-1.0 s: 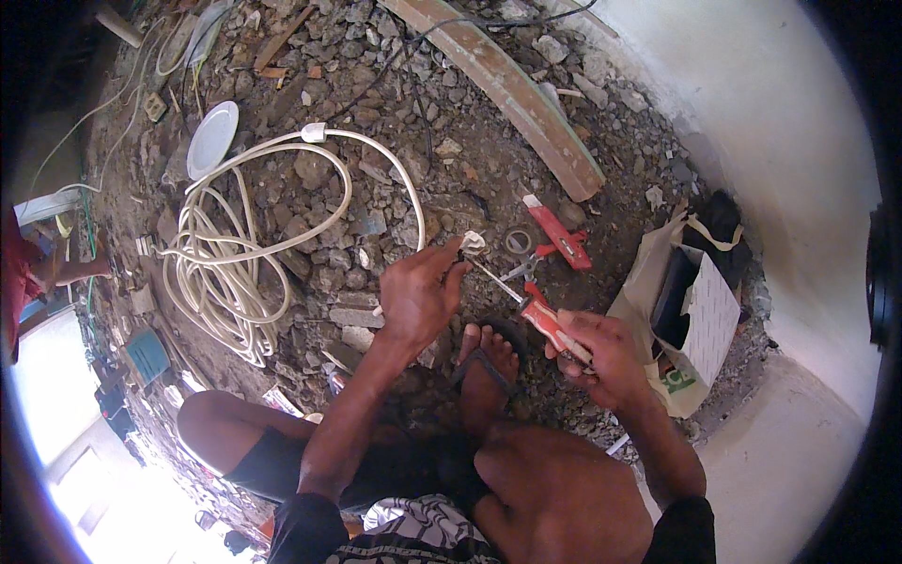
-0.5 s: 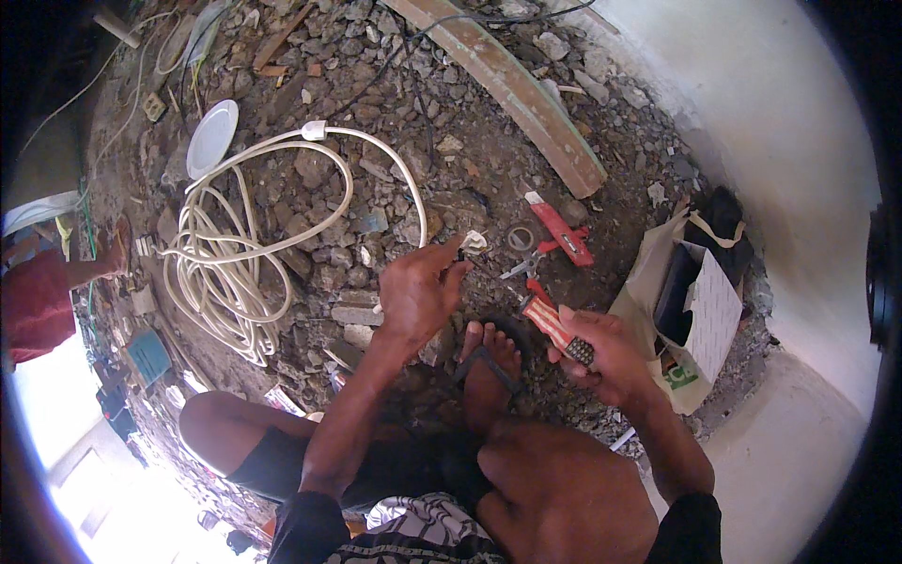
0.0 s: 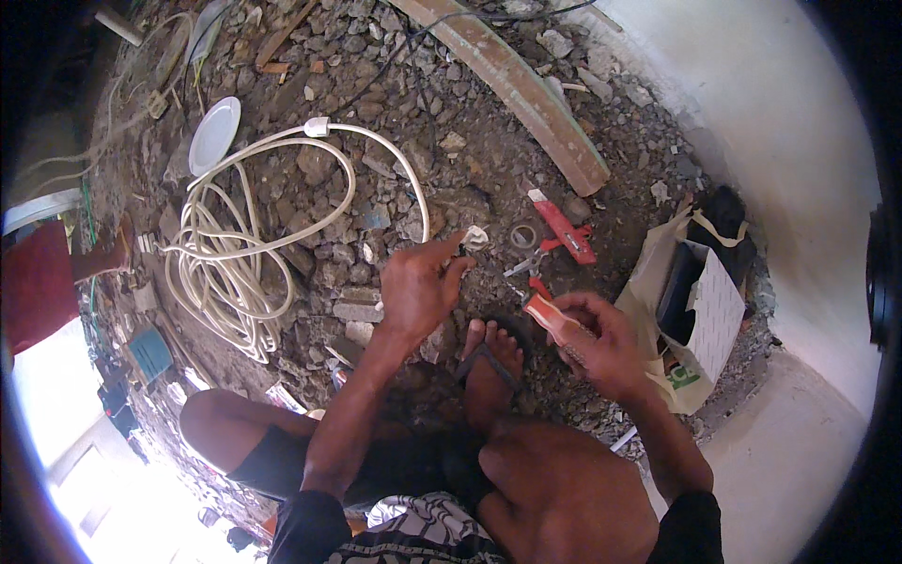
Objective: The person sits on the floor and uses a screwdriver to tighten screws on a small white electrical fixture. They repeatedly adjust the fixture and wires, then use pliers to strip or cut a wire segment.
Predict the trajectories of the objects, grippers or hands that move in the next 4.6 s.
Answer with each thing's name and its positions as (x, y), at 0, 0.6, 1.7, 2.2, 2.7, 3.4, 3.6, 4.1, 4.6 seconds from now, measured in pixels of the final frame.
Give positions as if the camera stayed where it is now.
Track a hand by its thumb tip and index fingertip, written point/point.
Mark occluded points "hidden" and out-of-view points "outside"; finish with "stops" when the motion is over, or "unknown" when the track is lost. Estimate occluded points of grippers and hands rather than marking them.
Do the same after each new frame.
screwdriver with red striped handle: (544, 313) (544, 313) (517, 223) (531, 320) (545, 336) (545, 339) (548, 333) (549, 343) (553, 340)
small white electrical fixture: (474, 238) (470, 235) (449, 237) (473, 272) (476, 278) (479, 277) stops
long coiled white cable: (421, 202) (418, 196) (414, 219) (417, 238) stops
left hand: (468, 262)/(461, 235) (462, 258)/(455, 229) (449, 238)/(450, 215) (480, 273)/(477, 243) (487, 280)/(485, 246) stops
right hand: (560, 325)/(559, 306) (549, 336)/(543, 306) (489, 252)/(503, 241) (561, 334)/(534, 302) (578, 352)/(546, 321) (571, 355)/(543, 322) (575, 356)/(547, 323) (556, 367)/(552, 340) (570, 367)/(574, 336)

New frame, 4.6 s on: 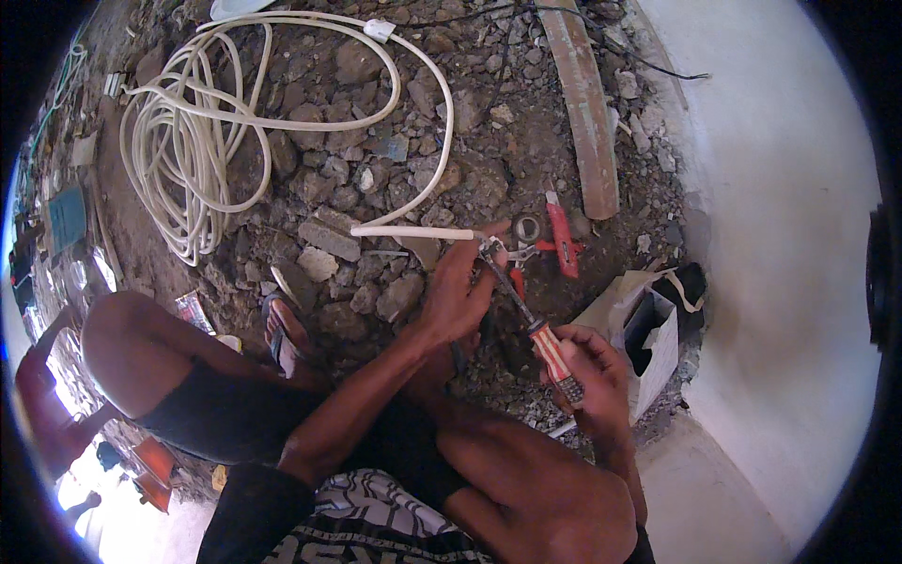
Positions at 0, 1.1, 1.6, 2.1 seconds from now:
screwdriver with red striped handle: (543, 336) (533, 320) stops
small white electrical fixture: (490, 248) (477, 234) (470, 232) (468, 233)
long coiled white cable: (430, 186) (432, 185) (417, 178) (413, 177)
left hand: (497, 257)/(498, 227) (478, 243)/(488, 216) (469, 244)/(480, 225) (469, 246)/(478, 228)
right hand: (556, 365)/(559, 338) (542, 355)/(557, 330) (531, 352)/(543, 331) (530, 349)/(548, 325)

